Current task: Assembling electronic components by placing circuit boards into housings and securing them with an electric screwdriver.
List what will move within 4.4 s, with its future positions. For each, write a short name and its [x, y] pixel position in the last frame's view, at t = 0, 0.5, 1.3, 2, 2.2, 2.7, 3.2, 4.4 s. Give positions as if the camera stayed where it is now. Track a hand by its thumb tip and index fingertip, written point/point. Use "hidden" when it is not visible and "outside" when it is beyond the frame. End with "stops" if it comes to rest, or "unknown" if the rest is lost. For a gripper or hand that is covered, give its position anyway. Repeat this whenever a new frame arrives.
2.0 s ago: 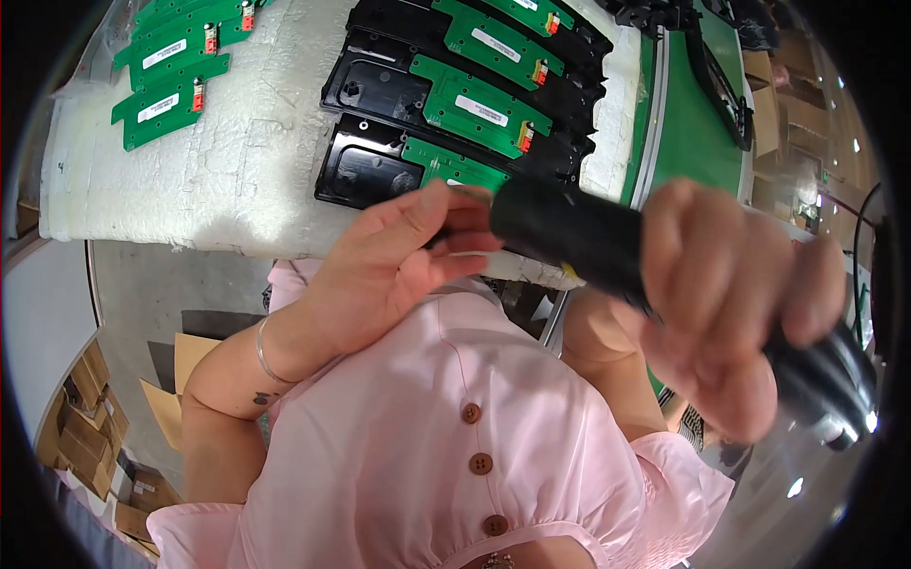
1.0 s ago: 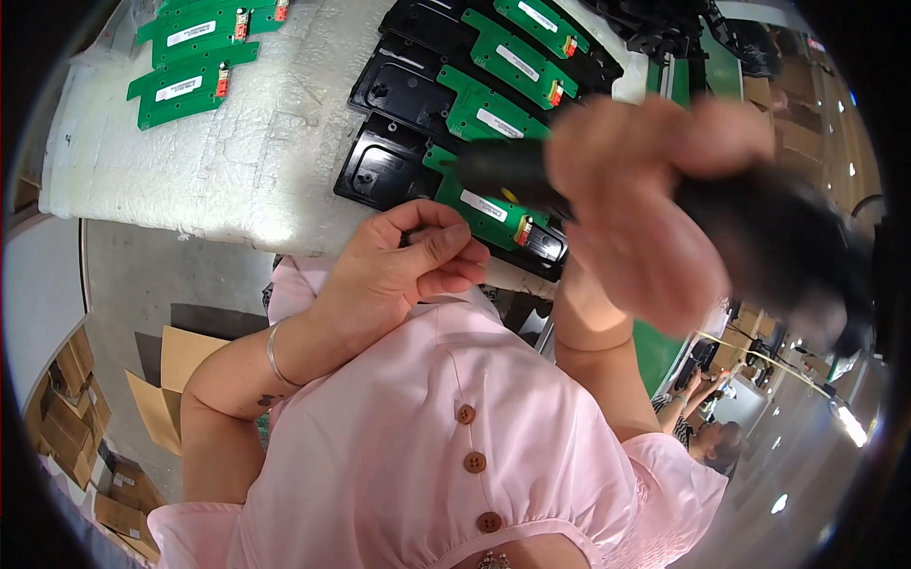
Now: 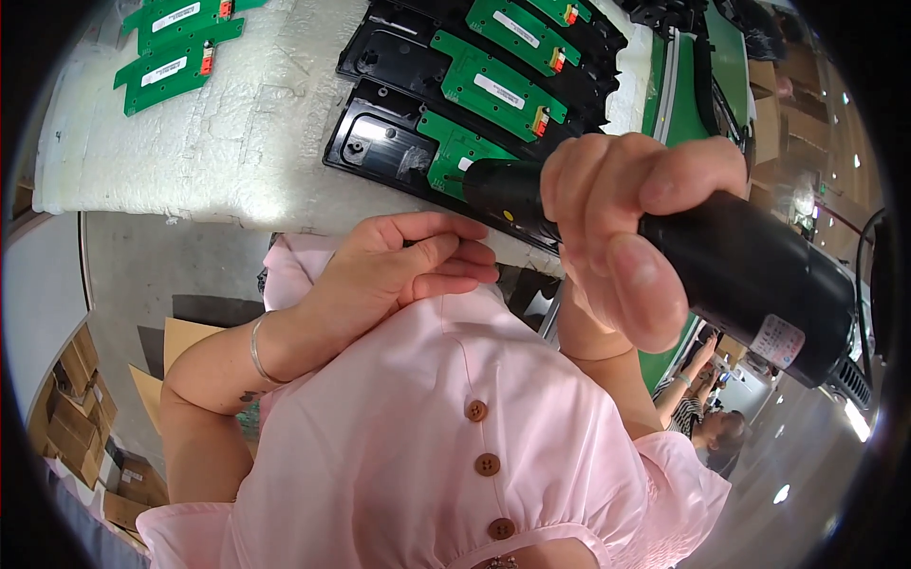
black electric screwdriver: [676, 256] [684, 272] [669, 327] [680, 277] [685, 289] [686, 332] [713, 245] [708, 267]
handful of small black screws: [408, 222] [408, 228] [423, 234] [435, 239] [437, 233] hidden hidden hidden
left hand: [453, 233]/[480, 233] [443, 218]/[464, 217] [470, 205]/[500, 219] [474, 230]/[488, 240] [473, 221]/[490, 225] [496, 204]/[516, 225] [520, 240]/[536, 263] [524, 203]/[555, 220]
right hand: [621, 250]/[670, 172] [667, 286]/[730, 231] [692, 421]/[749, 381] [638, 277]/[680, 230] [669, 308]/[714, 263] [709, 402]/[764, 388] [694, 243]/[723, 189] [724, 323]/[769, 295]

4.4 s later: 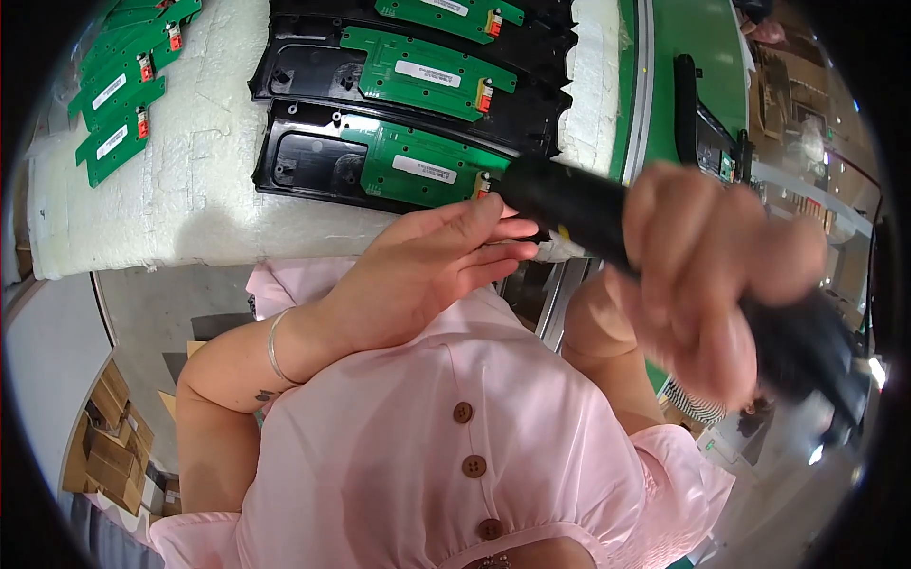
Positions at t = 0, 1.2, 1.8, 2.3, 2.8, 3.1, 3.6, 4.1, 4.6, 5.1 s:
black electric screwdriver: [676, 263] [683, 331] [663, 287] [662, 287] [675, 349] [679, 324] [707, 222] [732, 200] [646, 120] [606, 86]
handful of small black screws: hidden hidden [460, 276] [468, 276] [476, 277] [482, 277] [449, 259] [433, 254] hidden hidden
left hand: [468, 194]/[513, 206] [445, 194]/[470, 201] [462, 238]/[498, 249] [464, 249]/[485, 242] [463, 219]/[488, 225] [488, 221]/[525, 249] [463, 222]/[495, 222] [449, 212]/[486, 223] unknown
right hand: [703, 342]/[770, 304] [716, 486]/[794, 435] [655, 321]/[705, 255] [621, 294]/[671, 241] [697, 474]/[769, 431] [698, 404]/[762, 370] [696, 219]/[715, 170] [774, 200]/[795, 154] [652, 77]/[642, 80] [576, 136]/[608, 86]

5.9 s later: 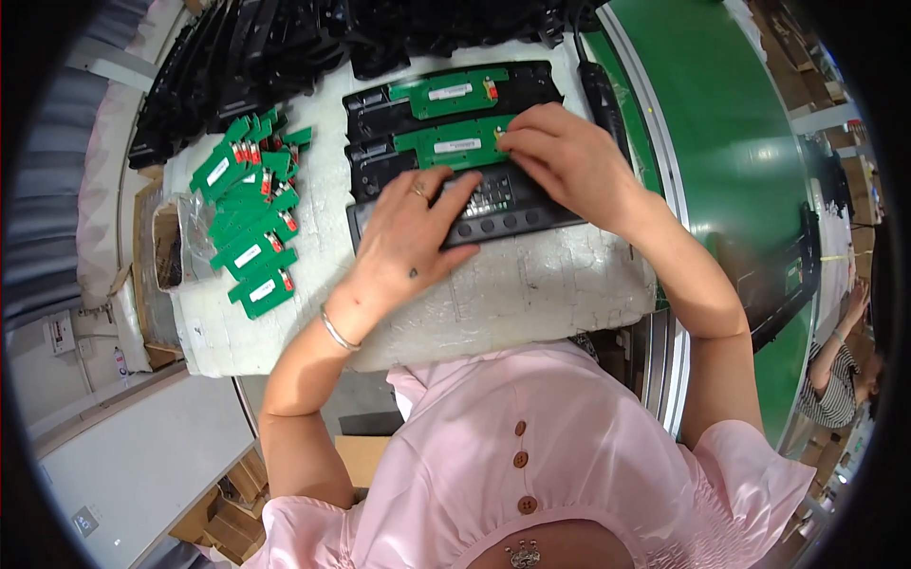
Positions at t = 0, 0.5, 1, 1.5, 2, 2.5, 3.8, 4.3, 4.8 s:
black plastic housing: [477, 208] [488, 221] [485, 211] [506, 259] hidden hidden hidden hidden hidden
black plastic housing: [453, 151] [444, 98] [446, 98] [497, 223] [628, 169] [775, 244] [782, 336] stops
black plastic housing: [450, 97] [450, 97] [437, 128] hidden hidden hidden hidden hidden hidden
black plastic housing: hidden hidden hidden hidden hidden hidden hidden outside [505, 269]
left hand: [469, 247]/[475, 180] [479, 266]/[494, 196] [378, 171]/[358, 123] [403, 272]/[426, 188] [419, 134]/[419, 57] outside outside outside [440, 169]/[467, 137]
right hand: [524, 157]/[514, 140] [467, 106]/[449, 49] [483, 121]/[468, 68] [513, 263]/[482, 172] [650, 219]/[628, 140] [783, 224]/[784, 231] [592, 61]/[586, 23] outside [547, 257]/[532, 234]

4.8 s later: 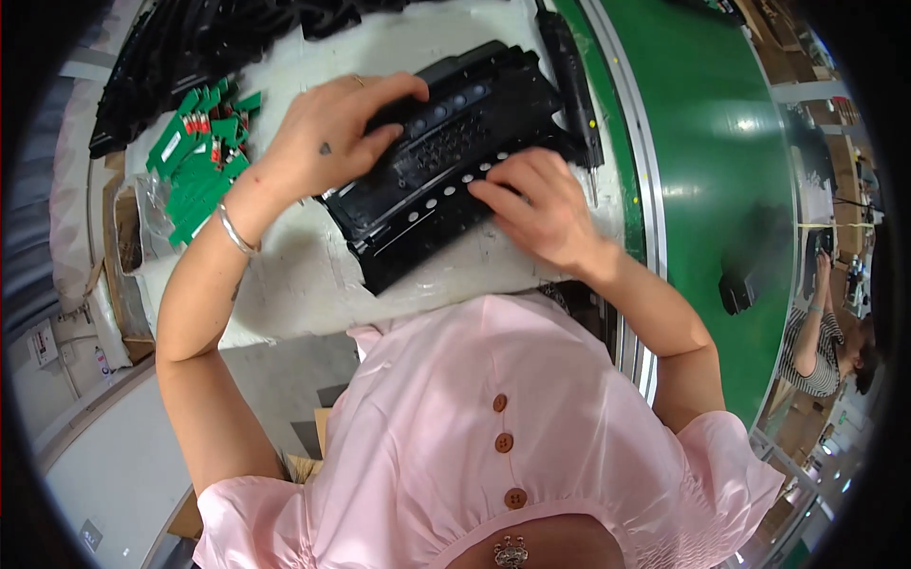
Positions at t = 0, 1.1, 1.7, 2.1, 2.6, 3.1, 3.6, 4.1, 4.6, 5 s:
black plastic housing: [455, 220] [466, 263] stops
black plastic housing: [441, 139] [414, 85] stops
dark rubber button strip: hidden hidden hidden hidden outside outside [457, 206] [460, 244] stops
left hand: [386, 124]/[412, 90] [398, 64]/[421, 25] outside outside outside outside [390, 218]/[396, 195] [402, 274]/[420, 258] [430, 285]/[430, 252] [428, 304]/[395, 233]
right hand: [503, 208]/[484, 184] [505, 152]/[497, 133] [481, 86]/[478, 42] [489, 89]/[485, 42] outside outside [523, 190]/[508, 173] [519, 251]/[506, 237] [520, 257]/[512, 239] [568, 211]/[561, 169]

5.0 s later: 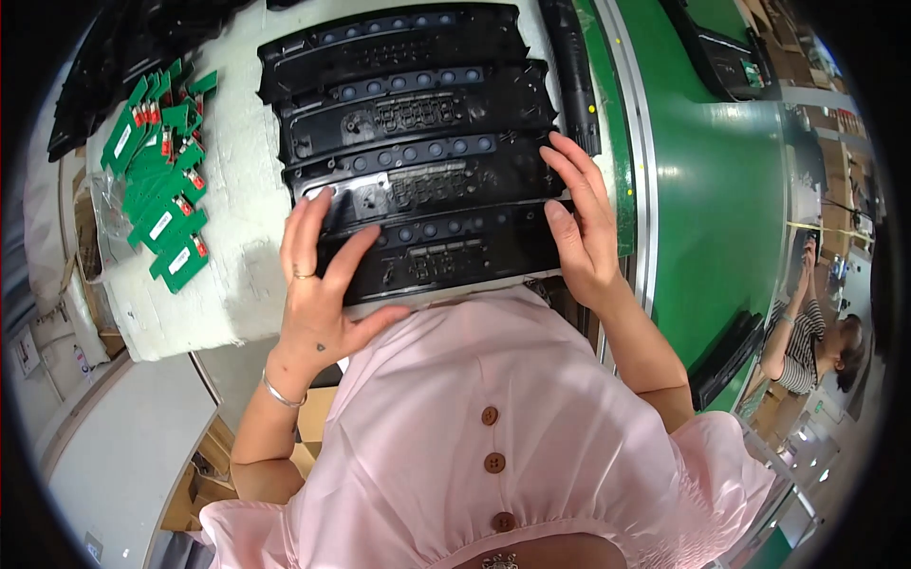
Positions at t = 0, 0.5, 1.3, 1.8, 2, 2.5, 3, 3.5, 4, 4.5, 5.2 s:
green circuit board: hidden hidden hidden hidden [102, 192] [148, 141] [195, 45] [393, 42] [392, 47] [394, 48] [393, 40]
green circuit board: [124, 139] [124, 139] [123, 150] [137, 142] [112, 182] [195, 254] [201, 220] [239, 102] [235, 106] [234, 109] [265, 90]
left hand: [399, 302]/[361, 225] [253, 90]/[245, 67] [193, 256]/[183, 246] [176, 246]/[169, 223] [120, 260]/[140, 197] [151, 250]/[183, 190] [184, 211]/[211, 161] [227, 83]/[254, 59] [217, 94]/[254, 64] [215, 99]/[253, 67] [233, 96]/[278, 46]
right hand: [558, 202]/[553, 154] [533, 34]/[532, 13] [142, 148]/[123, 122] [128, 153]/[128, 108] [107, 187]/[113, 160] [169, 147]/[158, 112] [245, 40]/[211, 13] [443, 57]/[423, 26] [464, 48]/[445, 27] [465, 49]/[450, 30] [337, 124]/[331, 67]

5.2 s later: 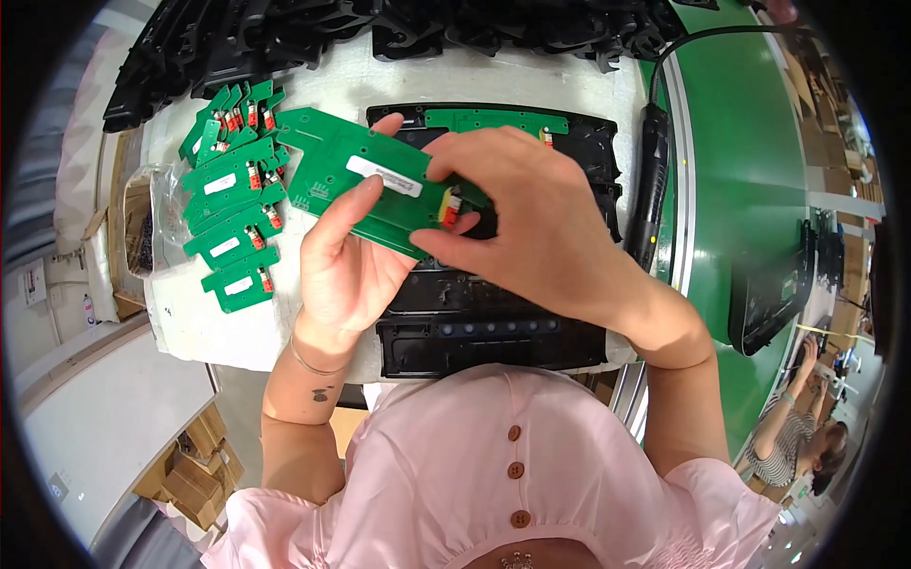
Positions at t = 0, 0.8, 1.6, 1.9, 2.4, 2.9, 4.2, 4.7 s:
green circuit board: [384, 178] [500, 204] [502, 198] stops
green circuit board: hidden [316, 196] [313, 196] [318, 195] [329, 205] [421, 222] [496, 277] hidden
green circuit board: hidden hidden hidden hidden hidden [399, 269] [337, 256] [505, 289]
left hand: [351, 174]/[396, 121] [318, 176]/[341, 142] [310, 178]/[340, 144] [322, 179]/[350, 143] [314, 183]/[361, 142] [374, 232]/[431, 163] [301, 229]/[351, 177] [374, 291]/[364, 204]
right hand: [446, 230]/[454, 175] [549, 238]/[547, 207] [469, 245]/[456, 208] [471, 247]/[458, 209] [470, 259]/[470, 219] [485, 283]/[495, 226] [552, 306]/[546, 278] [542, 336]/[546, 308]

